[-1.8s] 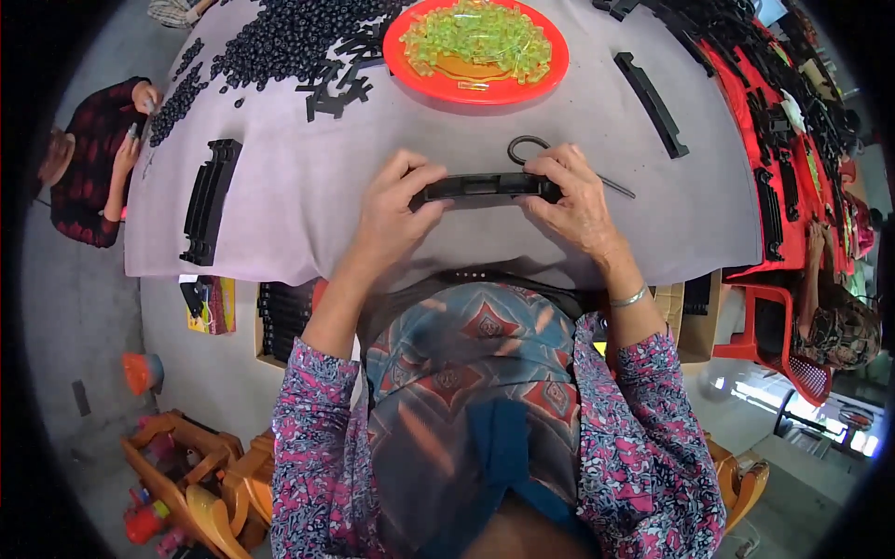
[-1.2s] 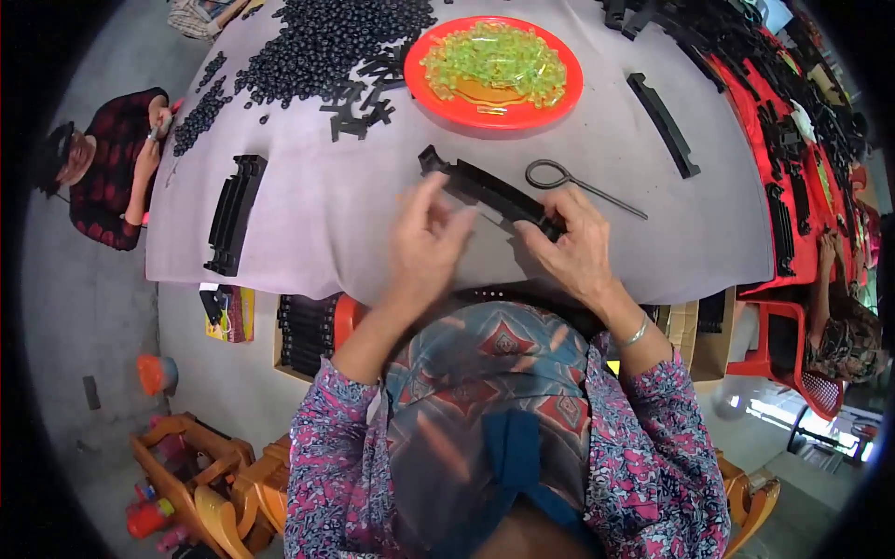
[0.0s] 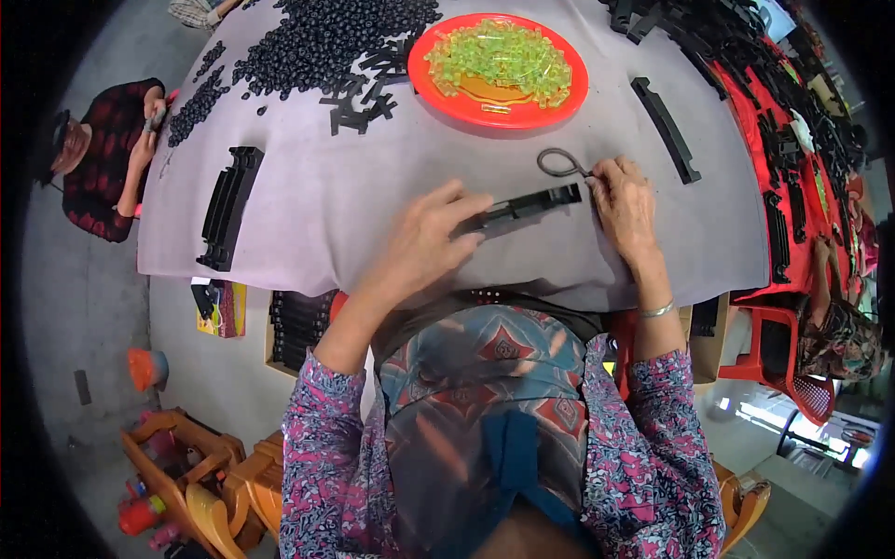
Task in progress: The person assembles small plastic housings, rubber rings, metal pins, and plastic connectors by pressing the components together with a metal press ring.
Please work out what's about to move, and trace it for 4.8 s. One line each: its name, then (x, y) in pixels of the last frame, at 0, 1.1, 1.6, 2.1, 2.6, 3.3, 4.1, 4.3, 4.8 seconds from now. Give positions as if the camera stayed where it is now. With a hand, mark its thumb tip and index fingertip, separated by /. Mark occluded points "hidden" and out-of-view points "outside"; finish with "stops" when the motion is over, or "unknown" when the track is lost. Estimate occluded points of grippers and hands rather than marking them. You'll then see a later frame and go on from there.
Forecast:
long black plastic housing: (503, 212) (506, 220) (491, 222) (484, 223) (487, 224) (476, 225) (507, 233) stops
metal rod tool with ring handle: (594, 177) (609, 169) (609, 169) (609, 169) (609, 169) (609, 169) (610, 168) (610, 169) (617, 165)
small translucent green vial: hidden (504, 100) (515, 207) (489, 219) (490, 220) (482, 220) (498, 229) stops
left hand: (473, 234)/(481, 196) (470, 234)/(479, 199) (465, 238)/(473, 195) (467, 239)/(475, 192) (472, 242)/(478, 195) (473, 241)/(480, 201) (480, 249)/(482, 214) (481, 251)/(486, 213) (486, 249)/(492, 213)
right hand: (592, 181)/(598, 176) (517, 105)/(521, 103) (533, 209)/(526, 195) (514, 221)/(503, 207) (504, 222)/(502, 206) (490, 217)/(503, 209) (605, 168)/(608, 155) (606, 169)/(608, 156) (613, 170)/(610, 166)

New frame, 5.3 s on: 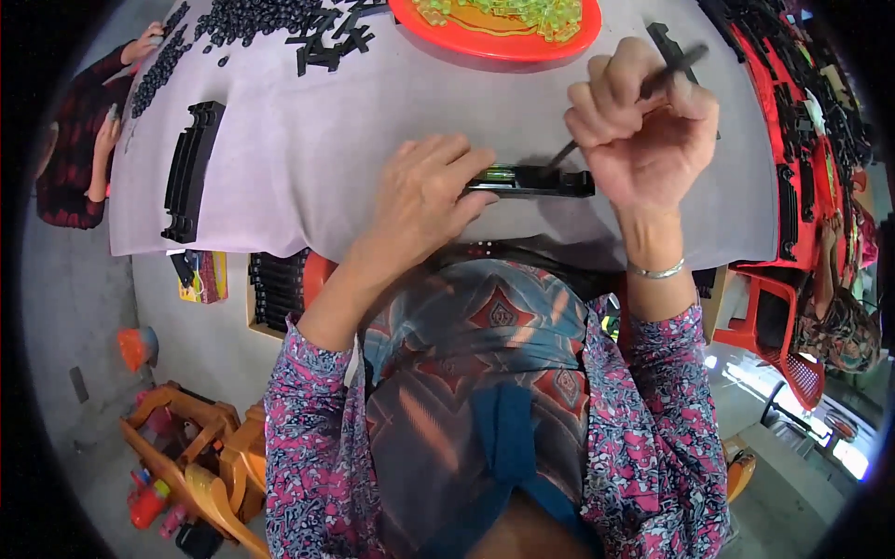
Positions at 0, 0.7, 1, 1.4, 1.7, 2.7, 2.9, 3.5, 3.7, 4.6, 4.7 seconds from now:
long black plastic housing: (505, 180) (500, 179) (500, 179) (497, 179) (494, 180) (505, 179) (505, 179) (507, 181) (503, 178) (480, 160) (479, 159)
metal rod tool with ring handle: (626, 105) (571, 133) (599, 123) (540, 133) (542, 133) (649, 89) (614, 71) (596, 107) stops
small translucent green vial: (498, 176) (491, 175) (494, 174) (494, 173) (493, 173) (496, 173) (495, 173) (496, 176) (492, 174) (488, 150) (488, 151)
left hand: (486, 197)/(484, 160) (486, 197)/(483, 163) (483, 198)/(481, 161) (483, 197)/(484, 160) (479, 194)/(482, 159) (485, 197)/(480, 162) (484, 197)/(479, 162) (487, 198)/(481, 163) (483, 198)/(478, 163) (331, 92)/(317, 67) (327, 71)/(312, 49)
right hand: (682, 75)/(640, 108) (593, 61)/(581, 125) (638, 52)/(612, 131) (565, 49)/(553, 136) (553, 59)/(555, 135) (674, 20)/(656, 86) (574, 46)/(579, 78) (566, 85)/(577, 78) (543, 131)/(559, 116) (527, 171)/(521, 137) (526, 171)/(519, 138)

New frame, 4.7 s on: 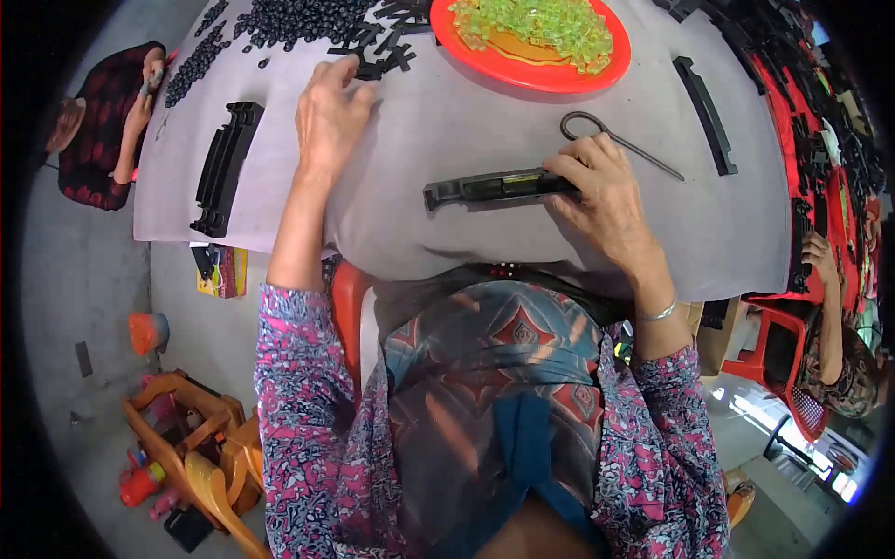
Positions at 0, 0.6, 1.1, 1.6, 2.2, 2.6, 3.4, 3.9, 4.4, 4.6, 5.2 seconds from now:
long black plastic housing: (512, 186) (514, 190) (514, 183) (547, 180) (536, 177) (535, 177) (531, 181) (523, 198) stops
small translucent green vial: (520, 179) (523, 183) (521, 179) (546, 178) (534, 173) (532, 172) (522, 173) hidden hidden hidden hidden
small flat black plastic clip: hidden (378, 67) (456, 108) (547, 191) (536, 187) (533, 185) (539, 181) (532, 193) stops
left hand: (370, 86)/(356, 62) (378, 74)/(377, 52) (445, 112)/(440, 78) (531, 199)/(537, 167) (518, 197)/(523, 182) (515, 194)/(521, 179) (510, 193)/(502, 155) (499, 219)/(496, 186) (504, 220)/(499, 187) (503, 224)/(499, 192) (502, 221)/(498, 195)
right hand: (555, 200)/(551, 169) (554, 204)/(556, 174) (558, 179)/(566, 148) (559, 196)/(556, 185) (558, 190)/(552, 173) (555, 188)/(551, 168) (566, 178)/(569, 181) (559, 179)/(563, 194) (549, 185)/(560, 200) (550, 183)/(560, 198) (555, 181)/(565, 195)

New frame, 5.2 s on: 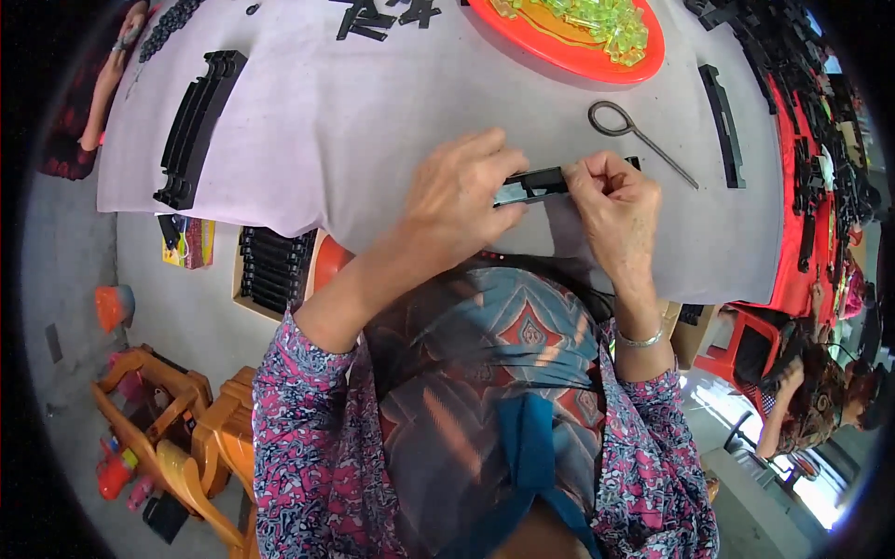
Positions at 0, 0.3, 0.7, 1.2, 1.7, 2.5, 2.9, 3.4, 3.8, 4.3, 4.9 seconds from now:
metal rod tool with ring handle: (645, 138) (645, 138) (645, 138) (645, 138) (645, 138) (645, 138) (645, 138) (645, 138) (645, 138) (639, 134) (718, 170)
left hand: (514, 205)/(512, 177) (512, 207)/(511, 175) (511, 209)/(530, 176) (502, 212)/(530, 187) (499, 213)/(529, 181) (515, 201)/(532, 181) (529, 205)/(535, 185) (529, 200)/(539, 186) (531, 198)/(543, 186) (530, 197)/(548, 179) (533, 197)/(548, 179)
right hand: (574, 169)/(581, 184) (572, 166)/(582, 180) (570, 164)/(578, 177) (569, 165)/(575, 177) (556, 203)/(571, 181) (549, 216)/(573, 185) (591, 203)/(604, 187) (578, 185)/(582, 177) (577, 185)/(581, 176) (605, 131)/(621, 103) (724, 125)/(692, 140)

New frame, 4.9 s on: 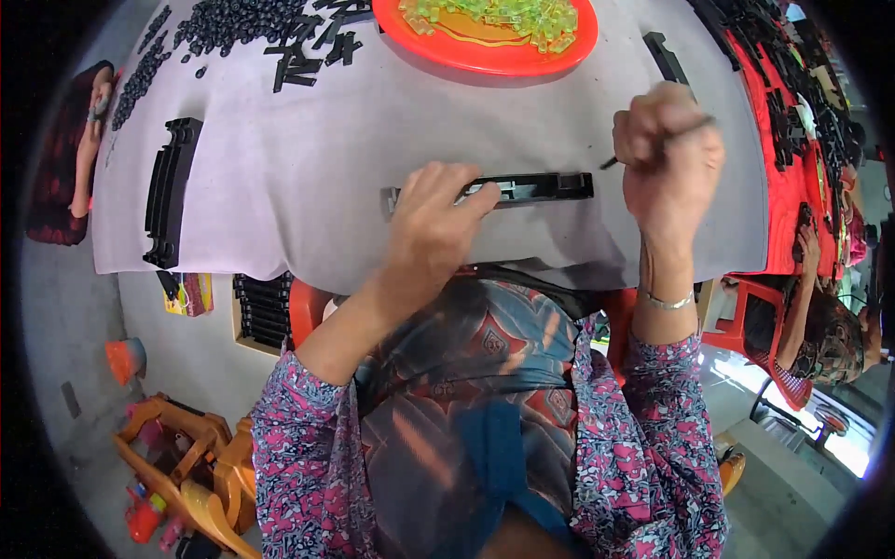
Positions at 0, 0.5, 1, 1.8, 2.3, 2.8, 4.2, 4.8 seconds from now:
long black plastic housing: (491, 191) (491, 190) (488, 188) (488, 190) (487, 190) (486, 189) (488, 189) (477, 176)
metal rod tool with ring handle: (660, 141) (605, 163) (566, 158) (609, 143) (598, 147) (598, 146) (615, 184) (553, 274)
left hand: (481, 208)/(490, 188) (485, 209)/(497, 189) (483, 208)/(501, 186) (478, 209)/(498, 188) (475, 209)/(501, 189) (478, 209)/(503, 189) (464, 203)/(495, 153) (458, 184)/(459, 140)
right hand: (653, 90)/(623, 116) (679, 98)/(630, 165) (575, 81)/(582, 153) (630, 85)/(622, 151) (621, 90)/(612, 151) (621, 91)/(609, 148) (581, 159)/(562, 165) (492, 257)/(470, 257)

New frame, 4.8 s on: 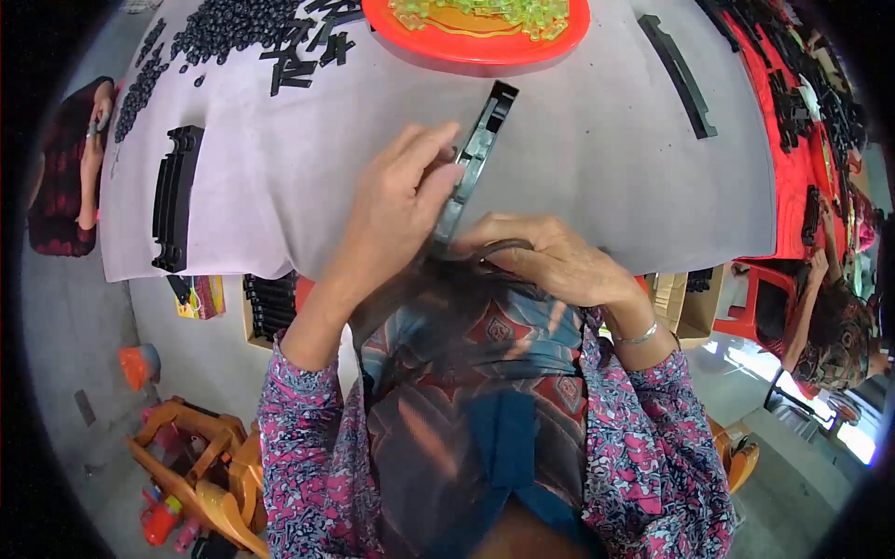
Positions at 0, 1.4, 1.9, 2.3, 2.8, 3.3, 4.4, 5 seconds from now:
long black plastic housing: (470, 168) (483, 205) (484, 205) (481, 204) (483, 205) (480, 206) (446, 205) (460, 202)
metal rod tool with ring handle: (552, 263) (604, 154) (605, 154) (595, 150) (584, 149) (585, 152) (566, 138) (605, 137)
left hand: (452, 177)/(450, 133) (466, 230)/(481, 215) (466, 233)/(483, 213) (465, 229)/(479, 214) (466, 226)/(480, 216) (464, 227)/(481, 213) (434, 219)/(448, 197) (446, 223)/(458, 204)
right hand: (490, 248)/(468, 249) (655, 93)/(631, 160) (652, 92)/(630, 160) (639, 90)/(616, 153) (625, 95)/(603, 150) (621, 98)/(602, 153) (600, 87)/(574, 140) (571, 108)/(577, 120)

